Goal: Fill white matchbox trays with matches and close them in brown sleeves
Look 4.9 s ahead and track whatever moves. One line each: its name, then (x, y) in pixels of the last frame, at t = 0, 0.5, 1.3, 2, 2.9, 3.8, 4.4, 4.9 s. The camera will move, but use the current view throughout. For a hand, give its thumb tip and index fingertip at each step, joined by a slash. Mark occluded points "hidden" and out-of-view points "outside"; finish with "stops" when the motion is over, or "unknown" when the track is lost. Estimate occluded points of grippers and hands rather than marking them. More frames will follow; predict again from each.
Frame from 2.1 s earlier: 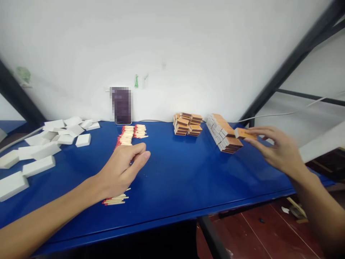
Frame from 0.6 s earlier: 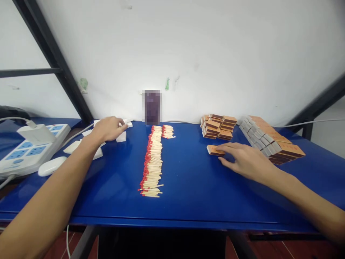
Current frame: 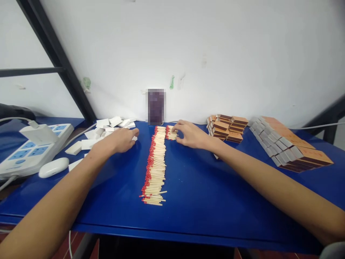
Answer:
white matchbox tray: (134, 138) (179, 152) (189, 189) stops
left hand: (133, 141)/(136, 137) (174, 157)/(186, 144) (188, 194)/(196, 183) (185, 194)/(183, 181) stops
right hand: (177, 138)/(171, 134) (177, 142)/(177, 145) (186, 145)/(186, 147) (183, 146)/(183, 147) (181, 144)/(182, 145) (177, 150)/(179, 149) (181, 144)/(180, 146) (178, 137)/(177, 140)

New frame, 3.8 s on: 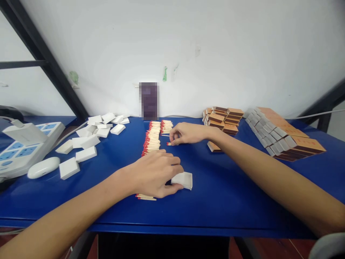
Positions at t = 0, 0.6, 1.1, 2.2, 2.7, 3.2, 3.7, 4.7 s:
right hand: (172, 144)/(173, 144) (176, 139)/(175, 141) (172, 132)/(171, 134) (172, 136)/(171, 138) (177, 139)/(178, 141) (178, 138)/(178, 139) (177, 138)/(176, 140) (176, 134)/(177, 137)

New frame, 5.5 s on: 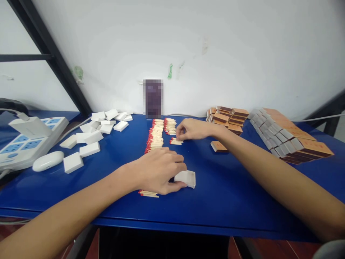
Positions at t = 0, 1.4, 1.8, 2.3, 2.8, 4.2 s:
white matchbox tray: (185, 178) (174, 159) stops
small bunch of red-tipped matches: (176, 142) (177, 143) (176, 146) (178, 143) (172, 159) (174, 157)
left hand: (185, 185)/(181, 174) (173, 167)/(169, 153) (174, 164)/(169, 154) (174, 165)/(168, 155) (174, 165)/(170, 156) (175, 166)/(168, 153)
right hand: (180, 140)/(180, 141) (181, 146)/(181, 144) (182, 148)/(183, 149) (184, 148)/(185, 146) (179, 160)/(180, 163) (185, 160)/(185, 164)

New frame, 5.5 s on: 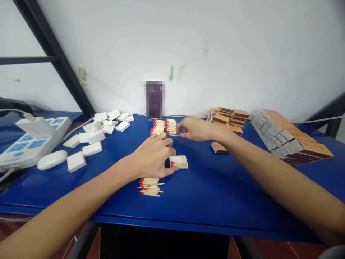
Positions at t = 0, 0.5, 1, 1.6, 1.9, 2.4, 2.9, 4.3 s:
white matchbox tray: (178, 162) (180, 169) stops
left hand: (178, 168)/(173, 157) (178, 175)/(173, 164) (176, 178)/(172, 162) (176, 176)/(170, 164) stops
right hand: (181, 136)/(180, 138) (178, 139)/(179, 140) (178, 138)/(178, 140) (179, 142)/(178, 145) (180, 141)/(181, 143) (179, 140)/(178, 142) (179, 136)/(179, 139) (176, 137)/(177, 138)

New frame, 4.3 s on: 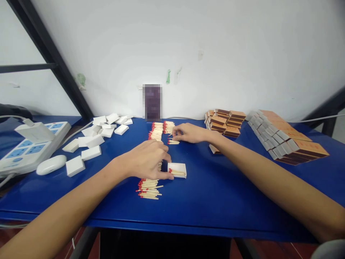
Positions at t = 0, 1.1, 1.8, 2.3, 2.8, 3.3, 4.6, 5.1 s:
small bunch of red-tipped matches: (174, 142) (173, 149) stops
right hand: (175, 139)/(175, 140) (172, 150)/(174, 149) (172, 138)/(173, 139) (174, 135)/(175, 136) (176, 138)/(177, 139) (172, 134)/(174, 137) stops

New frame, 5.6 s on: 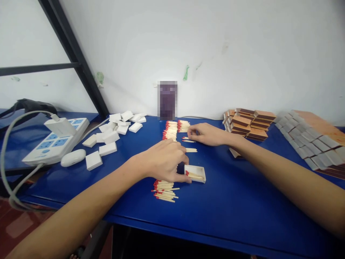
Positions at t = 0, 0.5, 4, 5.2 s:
small bunch of red-tipped matches: (191, 150) (191, 150) (193, 145) (194, 169)
left hand: (192, 183)/(183, 168) (193, 182)/(184, 168) (182, 137)/(170, 142) (170, 137)/(162, 141)
right hand: (191, 137)/(193, 140) (188, 142)/(191, 140) (199, 149)/(198, 147) (203, 163)/(192, 159)

